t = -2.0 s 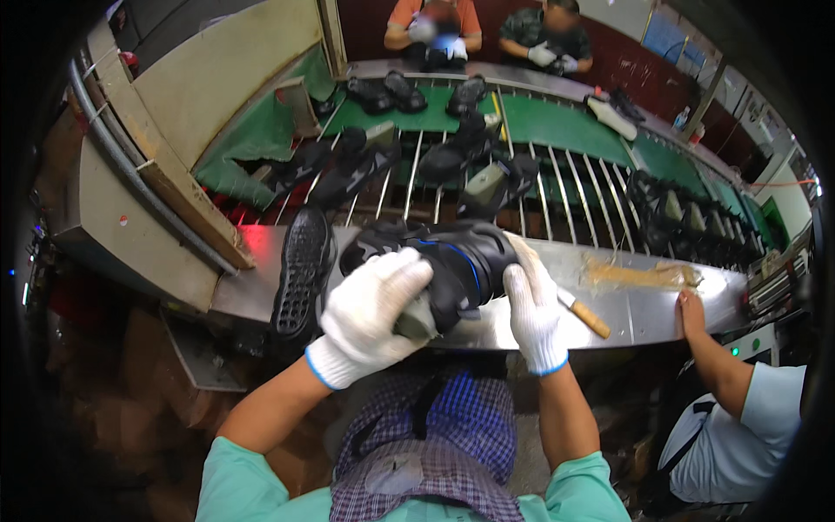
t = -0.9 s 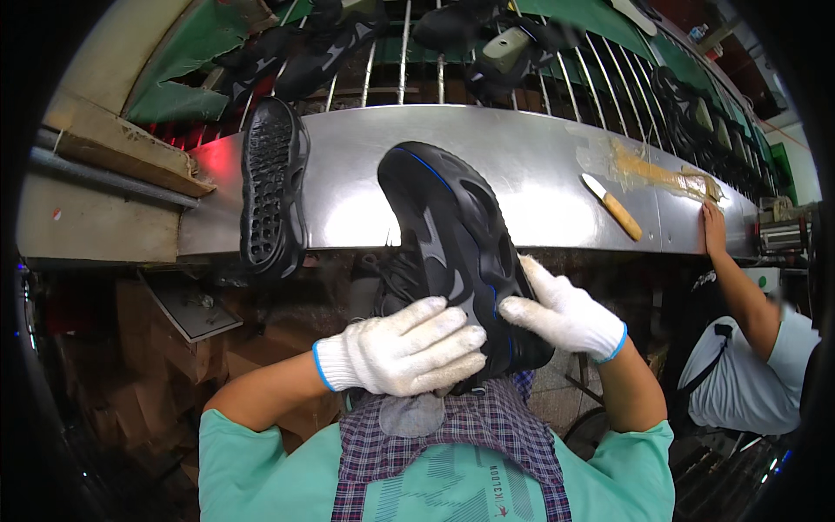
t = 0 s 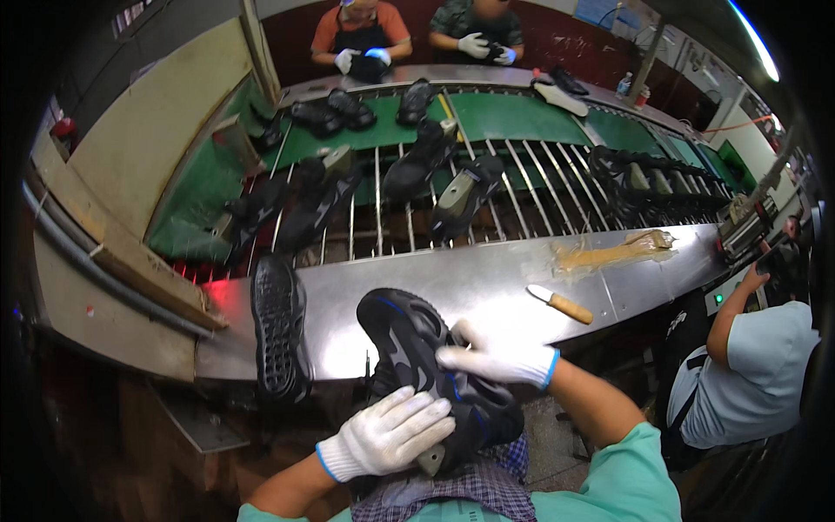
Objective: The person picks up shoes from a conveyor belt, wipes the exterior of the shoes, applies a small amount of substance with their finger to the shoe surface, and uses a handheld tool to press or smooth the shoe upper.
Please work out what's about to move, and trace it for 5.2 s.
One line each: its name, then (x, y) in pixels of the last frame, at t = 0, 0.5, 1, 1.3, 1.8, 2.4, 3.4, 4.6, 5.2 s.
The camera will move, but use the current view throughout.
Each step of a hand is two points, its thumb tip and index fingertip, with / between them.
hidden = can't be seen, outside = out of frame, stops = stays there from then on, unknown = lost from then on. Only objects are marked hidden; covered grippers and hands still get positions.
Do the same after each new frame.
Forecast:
black sneaker with sole on a last: (437, 372) (530, 286) (575, 196) stops
black shoe upper on a last: (467, 198) (467, 198) (467, 198) (473, 163) (463, 119) (463, 121) hidden hidden hidden
black shoe upper on a last: (420, 161) (420, 161) (420, 161) (420, 161) (420, 161) (432, 180) (414, 357) (441, 394) (473, 422)
black rubber sole: (279, 326) (279, 326) (279, 326) (279, 326) (279, 326) (279, 326) (279, 326) (271, 322) (431, 399)
left hand: (429, 435)/(449, 421) (398, 375)/(387, 342) (381, 355)/(371, 336) (381, 356)/(373, 342) (379, 353)/(374, 337) (378, 351)/(370, 337) (418, 341)/(399, 312) (274, 253)/(268, 249) (417, 358)/(437, 318)
right hand: (444, 362)/(457, 345) (566, 294)/(527, 288) (471, 238)/(511, 206) (456, 190)/(499, 170) (458, 133)/(482, 123) (449, 166)/(448, 166) (471, 349)/(470, 345) (467, 372)/(439, 375) (495, 383)/(461, 400)

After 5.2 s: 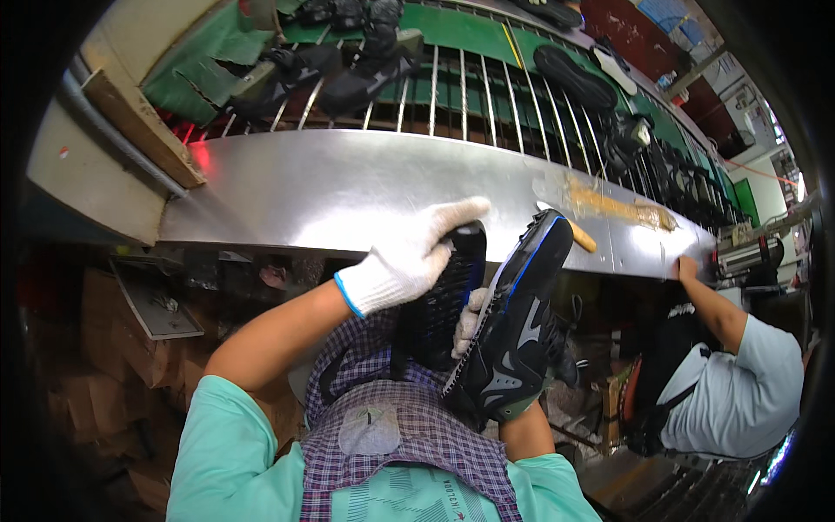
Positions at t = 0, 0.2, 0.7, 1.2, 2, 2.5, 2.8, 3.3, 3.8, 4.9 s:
black shoe upper on a last: (515, 320) (506, 352) (468, 347) (468, 349) (515, 336) (503, 326) (501, 332) (496, 335) (490, 307) (407, 320)
black rubber sole: (444, 298) (456, 311) (453, 290) (450, 297) (482, 306) (470, 304) (467, 306) (462, 323) (440, 271) (463, 307)
left hand: (441, 243)/(475, 199) (473, 264)/(494, 231) (470, 276)/(495, 250) (474, 276)/(496, 259) (474, 319)/(489, 266) (461, 317)/(480, 266) (460, 320)/(477, 268) (459, 335)/(479, 280) (462, 276)/(449, 227) (406, 270)/(411, 218)
right hand: (518, 292)/(478, 305) (525, 318)/(484, 329) (520, 335)/(480, 341) (524, 331)/(483, 335) (533, 316)/(491, 316) (522, 307)/(479, 305) (523, 312)/(478, 308) (524, 322)/(477, 317) (517, 305)/(472, 302) (481, 397)/(487, 338)

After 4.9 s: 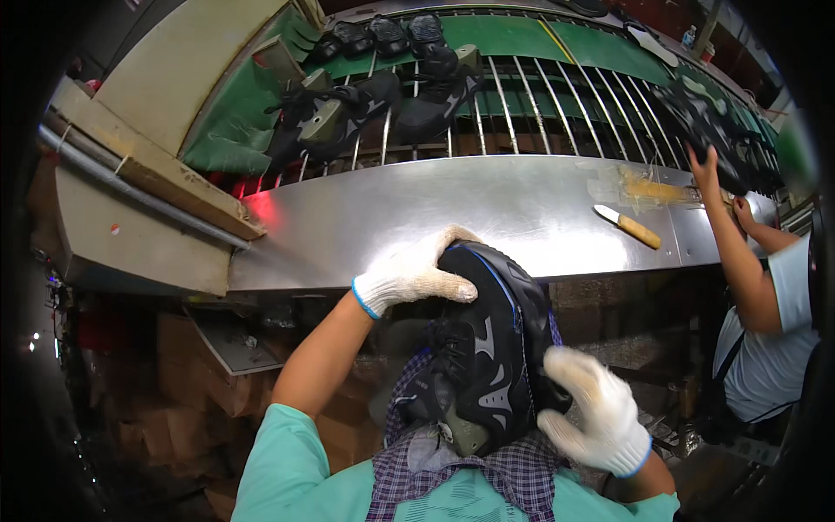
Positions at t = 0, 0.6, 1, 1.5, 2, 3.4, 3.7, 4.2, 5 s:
black shoe upper on a last: (480, 346) (479, 339) (481, 349) (477, 350) (473, 350) (503, 366) (473, 368) (469, 356) (532, 321)
black rubber sole: (535, 326) (548, 348) (539, 339) (535, 362) (526, 331) (526, 319) (543, 343) (541, 366) (545, 397)
left hand: (473, 301)/(475, 245) (485, 291)/(483, 248) (504, 261)/(493, 251) (503, 235)/(492, 239) (485, 222)/(485, 234) (407, 312)/(456, 308) (483, 387)/(490, 312) (461, 353)/(463, 294) (521, 416)/(527, 366)
right hand: (549, 418)/(553, 362) (500, 248)/(496, 213) (532, 353)/(541, 281) (526, 322)/(526, 259) (533, 359)/(521, 316) (641, 416)/(600, 326) (565, 318)/(535, 307) (579, 344)/(563, 345) (542, 425)/(567, 361)

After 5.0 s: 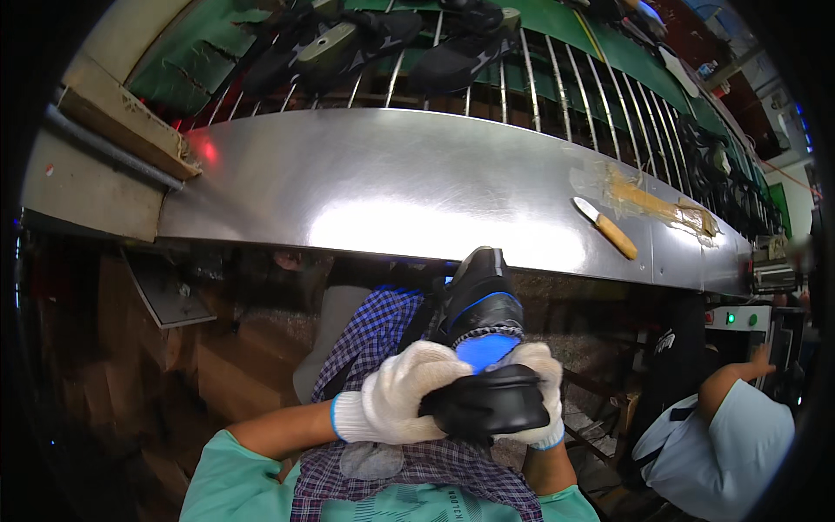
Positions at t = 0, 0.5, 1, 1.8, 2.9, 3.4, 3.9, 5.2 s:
black shoe upper on a last: (480, 313) (483, 317) (485, 335) (418, 358) (411, 402) (459, 217) (485, 223) (471, 233)
black rubber sole: (485, 402) (498, 376) (506, 391) (421, 401) (398, 461) (536, 210) (499, 179) (485, 193)
left hand: (456, 418)/(470, 367) (469, 408)/(477, 339) (479, 414)/(477, 329) (406, 282)/(421, 262) (403, 312)/(429, 354) (439, 346)/(451, 315) (443, 225)/(468, 147) (416, 241)/(390, 160)
right hand: (478, 429)/(515, 365) (489, 420)/(524, 334) (498, 396)/(522, 342) (436, 442)/(482, 325) (447, 472)/(446, 389) (555, 261)/(546, 230) (551, 217)/(565, 171) (523, 259)/(526, 232)

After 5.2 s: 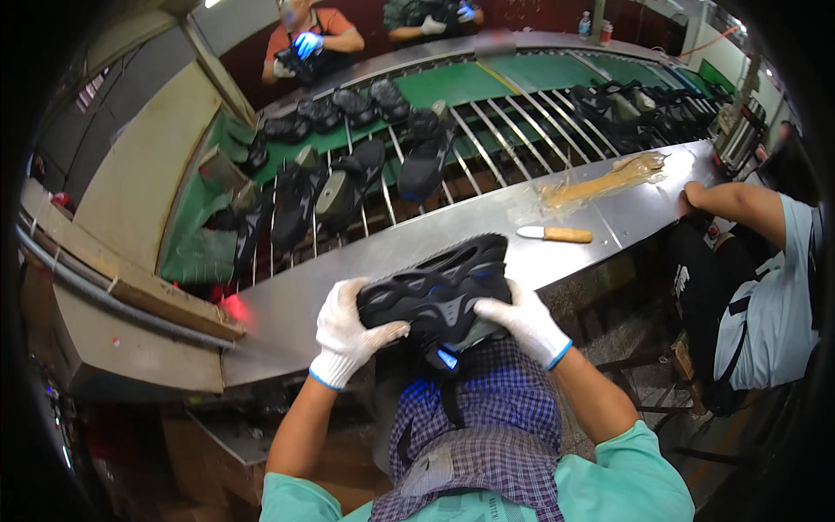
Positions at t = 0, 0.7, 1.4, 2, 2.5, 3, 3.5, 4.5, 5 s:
black shoe upper on a last: (437, 303) (284, 263) (227, 351) (295, 313) (336, 305) (334, 309) (319, 312) (340, 324) (466, 106)
black rubber sole: (433, 271) (273, 245) (253, 352) (324, 294) (365, 260) (359, 264) (349, 270) (356, 288) (529, 81)
wooden-handled blade tool: (556, 235) (556, 235) (556, 235) (556, 235) (477, 246) (373, 262) (365, 284) (506, 243) (506, 243)
left hand: (403, 325)/(362, 280) (275, 262)/(251, 236) (261, 411)/(228, 388) (316, 349)/(286, 334) (366, 304)/(340, 255) (361, 304)/(332, 261) (347, 320)/(319, 266) (327, 332)/(295, 309) (309, 325)/(289, 311)
right hand: (479, 302)/(483, 280) (334, 269)/(331, 210) (316, 451)/(287, 444) (364, 372)/(334, 373) (565, 238)/(560, 217) (385, 282)/(399, 265) (387, 291)/(397, 271) (415, 275)/(400, 240) (577, 116)/(575, 75)

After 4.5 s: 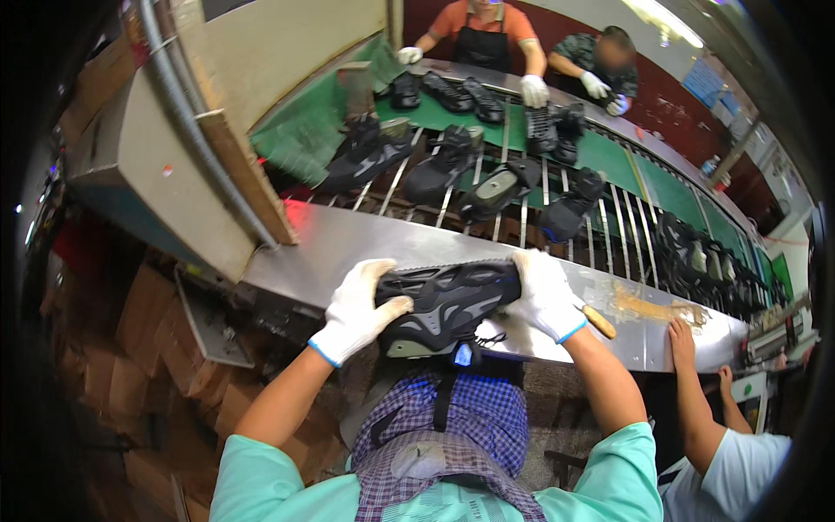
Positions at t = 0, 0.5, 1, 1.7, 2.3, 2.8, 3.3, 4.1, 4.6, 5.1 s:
black shoe upper on a last: (446, 308) (643, 206) (643, 206) hidden hidden hidden hidden hidden hidden hidden
black rubber sole: (446, 277) (674, 207) hidden hidden hidden hidden hidden hidden hidden hidden
black rubber sole: (483, 100) (483, 100) (483, 100) (448, 98) (462, 97) (523, 231) (503, 279) (445, 278) stops
black rubber sole: (447, 91) (447, 91) (447, 91) (447, 91) (416, 110) (383, 94) (324, 83) (345, 224) stops
left hand: (404, 301)/(384, 262) (375, 280)/(362, 256) (389, 258)/(379, 235) (399, 183)/(390, 163) (381, 128)/(385, 113) (363, 101)/(363, 103) (307, 130)/(307, 126) (411, 228)/(418, 190) (420, 197)/(414, 162) (408, 209)/(386, 187)
right hand: (507, 298)/(515, 263) (688, 256)/(707, 228) (624, 159)/(634, 127) (454, 132)/(460, 115) (467, 114)/(473, 118) (500, 317)/(510, 300) (504, 318)/(520, 295) (504, 312)/(514, 300) (495, 317)/(503, 306) (497, 314)/(503, 305)

